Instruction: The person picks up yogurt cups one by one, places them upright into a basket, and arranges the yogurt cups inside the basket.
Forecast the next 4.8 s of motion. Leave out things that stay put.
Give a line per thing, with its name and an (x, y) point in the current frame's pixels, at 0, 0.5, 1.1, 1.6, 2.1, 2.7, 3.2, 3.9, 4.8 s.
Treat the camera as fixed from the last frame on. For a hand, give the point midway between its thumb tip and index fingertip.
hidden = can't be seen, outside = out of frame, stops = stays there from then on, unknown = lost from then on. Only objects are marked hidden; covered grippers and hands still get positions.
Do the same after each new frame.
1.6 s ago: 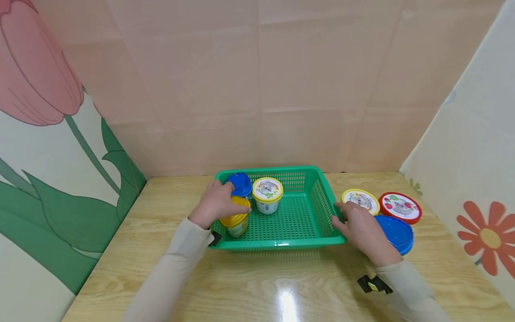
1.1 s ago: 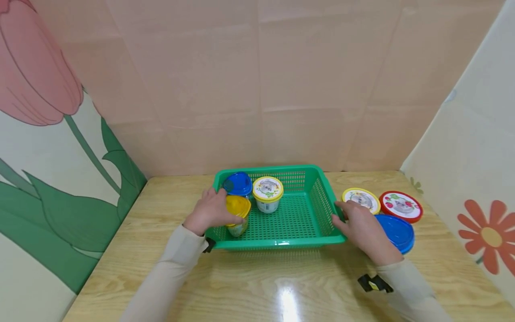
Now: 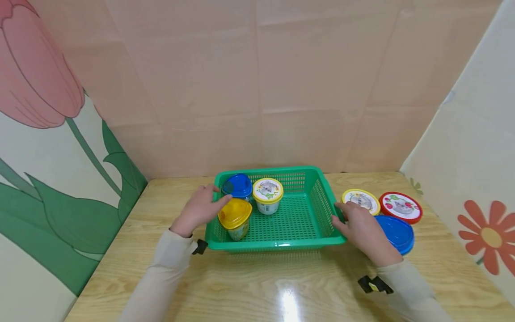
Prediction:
yogurt cup with blue triangular lid: (391, 239) (391, 239) (391, 239) (391, 239) (391, 239) (384, 237) (384, 236) (386, 231) (379, 207)
left hand: (234, 195) (219, 205) stops
right hand: (343, 212) (343, 212) (346, 210) (379, 216) (392, 222) (401, 231) (402, 229) (403, 222) (392, 198)

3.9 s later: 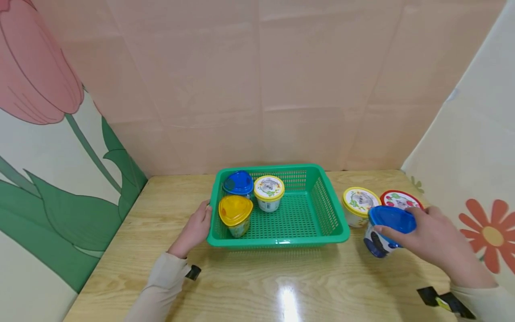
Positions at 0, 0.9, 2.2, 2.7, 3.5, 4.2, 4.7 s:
yogurt cup with blue triangular lid: (389, 229) (382, 206) (345, 188) (327, 191) (307, 199) (292, 207) (284, 212)
right hand: (405, 220) (395, 196) (354, 182) (336, 185) (317, 194) (303, 200) (293, 206)

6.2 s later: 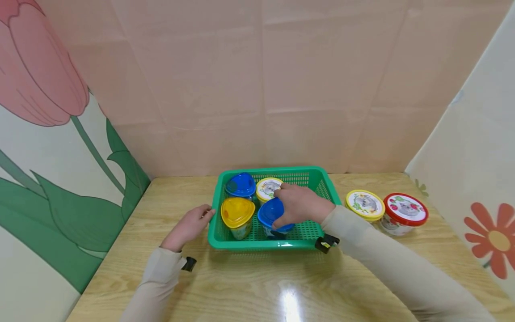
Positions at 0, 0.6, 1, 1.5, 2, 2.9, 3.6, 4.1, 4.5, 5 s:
right hand: (284, 214) (284, 212) (295, 204) (324, 198) (356, 198) (375, 207) (375, 213) (374, 212) (371, 211) (372, 207)

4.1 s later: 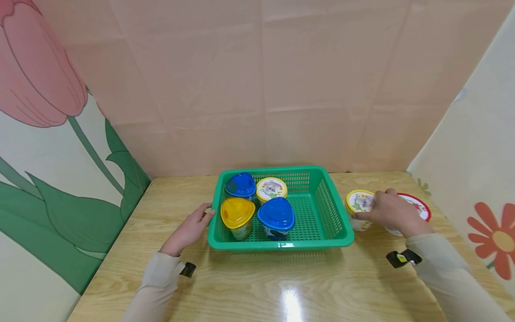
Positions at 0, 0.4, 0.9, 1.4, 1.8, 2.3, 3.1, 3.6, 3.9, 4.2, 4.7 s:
white yogurt cup with round yellow-rimmed picture lid: (361, 209) (360, 210) (360, 206) (361, 202) (360, 196) (358, 187) (350, 175) (339, 173) (329, 173) (323, 173) (310, 178)
right hand: (376, 212) (373, 211) (374, 207) (376, 203) (375, 196) (373, 188) (364, 175) (353, 173) (343, 173) (336, 174) (324, 178)

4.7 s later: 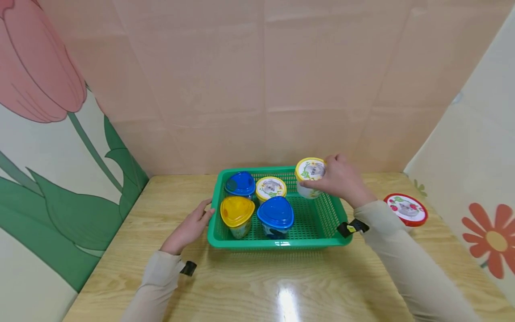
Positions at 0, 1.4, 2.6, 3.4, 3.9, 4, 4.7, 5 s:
white yogurt cup with round yellow-rimmed picture lid: (310, 177) (304, 194) stops
right hand: (323, 178) (314, 192) (314, 197) (322, 184) (337, 184) (340, 185) (367, 192) (386, 195)

